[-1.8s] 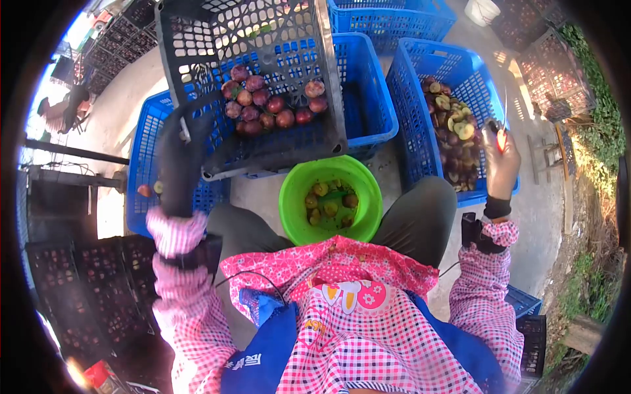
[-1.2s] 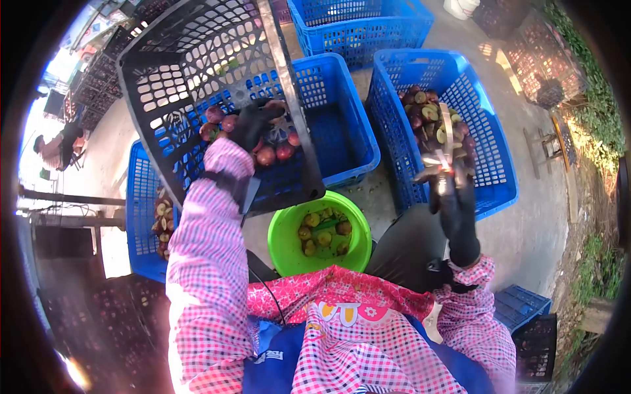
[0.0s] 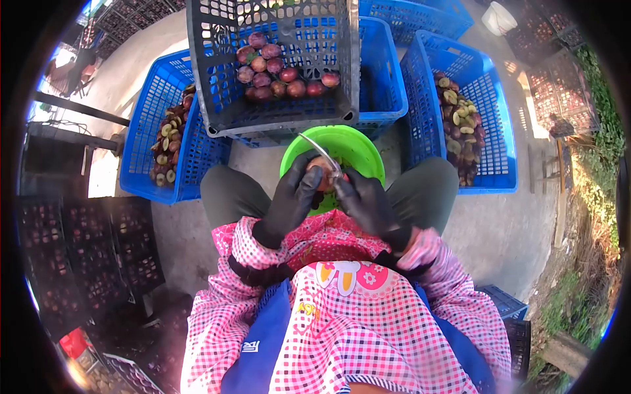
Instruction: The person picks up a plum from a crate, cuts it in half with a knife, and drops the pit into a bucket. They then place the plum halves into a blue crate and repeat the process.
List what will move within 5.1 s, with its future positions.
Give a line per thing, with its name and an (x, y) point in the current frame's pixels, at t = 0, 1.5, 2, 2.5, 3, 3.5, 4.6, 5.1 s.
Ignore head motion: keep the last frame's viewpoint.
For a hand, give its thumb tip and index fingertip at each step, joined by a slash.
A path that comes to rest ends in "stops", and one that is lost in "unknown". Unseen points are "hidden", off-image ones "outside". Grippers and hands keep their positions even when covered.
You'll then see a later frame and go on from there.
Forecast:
red-handled knife: (325, 158) (333, 165) (334, 164) (331, 160) (345, 145) (331, 177) (346, 129) (486, 131)
orange-red plum: (320, 172) (331, 155) (330, 151) (327, 158) (341, 172) (344, 193) (345, 163) hidden
left hand: (316, 170)/(323, 156) (319, 154)/(328, 141) (327, 159)/(325, 138) (328, 165)/(325, 142) (328, 170)/(343, 169) (341, 175)/(353, 193) (326, 189)/(329, 187) (301, 69)/(296, 65)
right hand: (336, 181)/(338, 182) (334, 186)/(340, 178) (335, 186)/(339, 177) (331, 189)/(332, 184) (327, 187)/(349, 160) (333, 199)/(352, 184) (347, 166)/(346, 155) (478, 139)/(481, 137)

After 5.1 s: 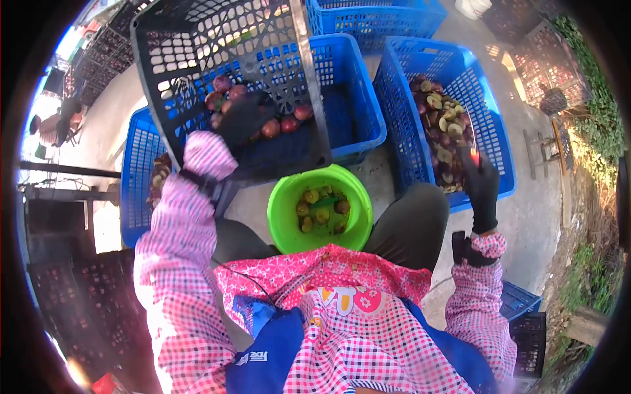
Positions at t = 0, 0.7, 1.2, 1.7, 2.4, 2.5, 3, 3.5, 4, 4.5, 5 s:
red-handled knife: (473, 146) (418, 141) (326, 194) (304, 248) (300, 229) (300, 229) (321, 244) (308, 241) (308, 235) stops
purple-red plum: (304, 112) (273, 141) (295, 229) (309, 237) (302, 228) (303, 230) (296, 222) (297, 222) (303, 224) (308, 218) (305, 223)
left hand: (266, 114)/(262, 108) (258, 130)/(286, 131) (271, 228)/(300, 222) (285, 231)/(302, 231) (279, 235)/(306, 224) (279, 236)/(308, 225) (285, 238)/(294, 213) (289, 240)/(292, 215) (293, 238)/(302, 217) (285, 221)/(310, 210) (301, 246)/(302, 217)
right hand: (465, 157)/(468, 153) (406, 174)/(398, 158) (314, 236)/(315, 217) (315, 255)/(323, 244) (315, 253)/(319, 241) (314, 255)/(319, 240) (335, 260)/(330, 273) (318, 259)/(324, 248) (315, 255)/(320, 248) (315, 251)/(320, 240) (318, 259)/(317, 246)

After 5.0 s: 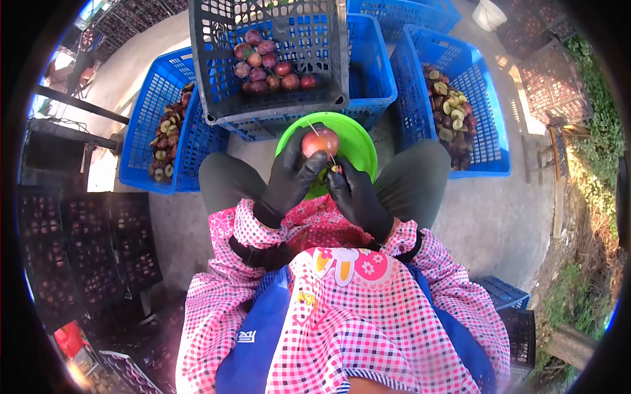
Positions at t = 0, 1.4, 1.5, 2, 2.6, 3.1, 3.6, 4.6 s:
red-handled knife: (325, 150) (325, 144) (318, 158) (324, 132) (462, 98) (462, 124) (476, 100) (316, 146)
purple-red plum: (320, 144) (334, 167) (333, 172) (319, 171) (455, 107) hidden hidden hidden
red plum: (283, 68) (283, 68) (283, 68) (283, 68) (283, 68) (288, 59) (299, 40) (314, 165)
left hand: (319, 150)/(321, 132) (320, 152)/(339, 161) (325, 168)/(336, 172) (309, 149)/(336, 162) (247, 155)/(267, 153) (282, 64)/(284, 55) (292, 39)/(301, 38) (296, 154)/(317, 155)
right hand: (329, 176)/(329, 167) (318, 181)/(337, 155) (318, 195)/(332, 171) (326, 172)/(329, 149) (445, 103)/(455, 104) (457, 133)/(464, 135) (469, 124)/(463, 117) (324, 170)/(332, 163)

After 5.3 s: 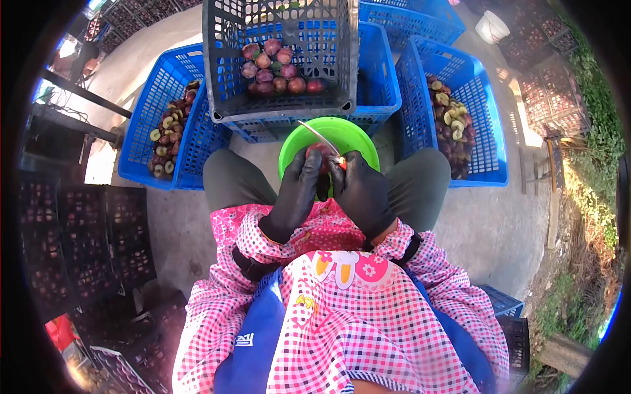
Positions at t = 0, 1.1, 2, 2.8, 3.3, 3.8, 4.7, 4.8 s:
red-handled knife: (328, 146) (327, 158) (330, 156) (338, 137) (339, 164) (476, 102) (489, 139) (484, 124)
red plum: (318, 157) (316, 149) (326, 151) (331, 163) (332, 178) (458, 114) hidden hidden
dark red plum: (314, 86) (314, 86) (314, 86) (314, 86) (314, 86) (314, 86) (320, 74) (316, 57)
left hand: (314, 152)/(333, 154) (309, 151)/(318, 142) (329, 162)/(324, 138) (313, 155)/(327, 148) (320, 155)/(341, 170) (178, 109)/(168, 103) (315, 75)/(311, 80) (314, 41)/(320, 54)
right hand: (331, 168)/(343, 165) (329, 179)/(339, 178) (329, 180)/(336, 169) (330, 170)/(347, 143) (322, 186)/(329, 162) (469, 118)/(472, 113) (479, 144)/(474, 145) (476, 139)/(470, 134)

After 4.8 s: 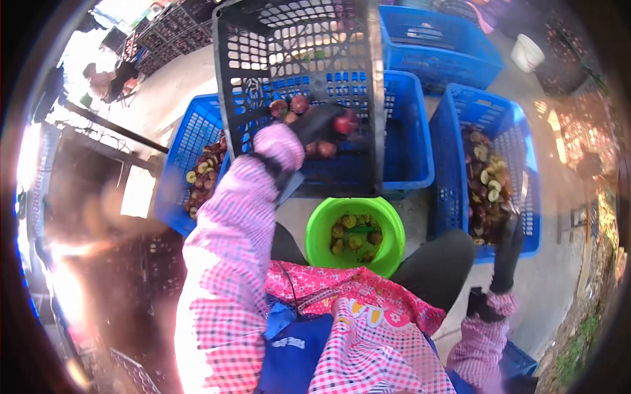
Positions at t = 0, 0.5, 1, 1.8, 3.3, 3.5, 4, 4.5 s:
red-handled knife: (520, 202) (335, 236) (336, 246) (354, 248) (349, 258) (347, 250) (375, 243) (371, 240)
dark red plum: (345, 122) (326, 234) (335, 249) (332, 237) (341, 246) (342, 250) (336, 240) (359, 258)
left hand: (340, 110)/(348, 123) (305, 231)/(331, 223) (314, 246)/(341, 248) (316, 240)/(337, 224) (323, 248)/(350, 234) (347, 270)/(343, 232) (334, 249)/(340, 231) (337, 245)/(357, 246)
right hand: (508, 220)/(504, 211) (342, 262)/(354, 258) (340, 271)/(351, 265) (357, 275)/(363, 266) (344, 275)/(351, 260) (347, 277)/(353, 263) (360, 274)/(374, 258) (339, 275)/(367, 251)

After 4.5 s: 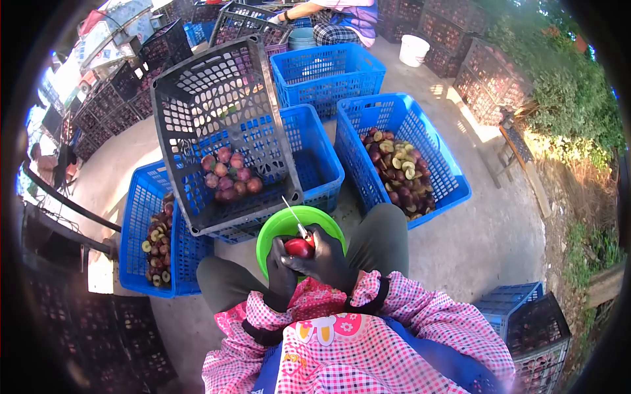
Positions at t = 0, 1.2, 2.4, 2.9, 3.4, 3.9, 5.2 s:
red-handled knife: (299, 224) (288, 241) (376, 155) (306, 230) (295, 251) stops
dark red plum: (299, 248) (298, 265) hidden hidden hidden hidden hidden
dusky purple plum: (224, 155) (224, 155) (242, 148) (288, 260) (289, 264) (292, 262) (280, 251)
left hand: (276, 241)/(294, 241) (281, 245)/(309, 243) (246, 145)/(246, 143) (270, 258)/(290, 247) (275, 266)/(291, 251) (297, 271)/(293, 248) (276, 259)/(279, 239)
right hand: (284, 260)/(301, 236) (292, 263)/(295, 245) (375, 177)/(371, 170) (317, 248)/(309, 247) (304, 270)/(313, 266) (309, 267)/(317, 262) (309, 270)/(314, 265)

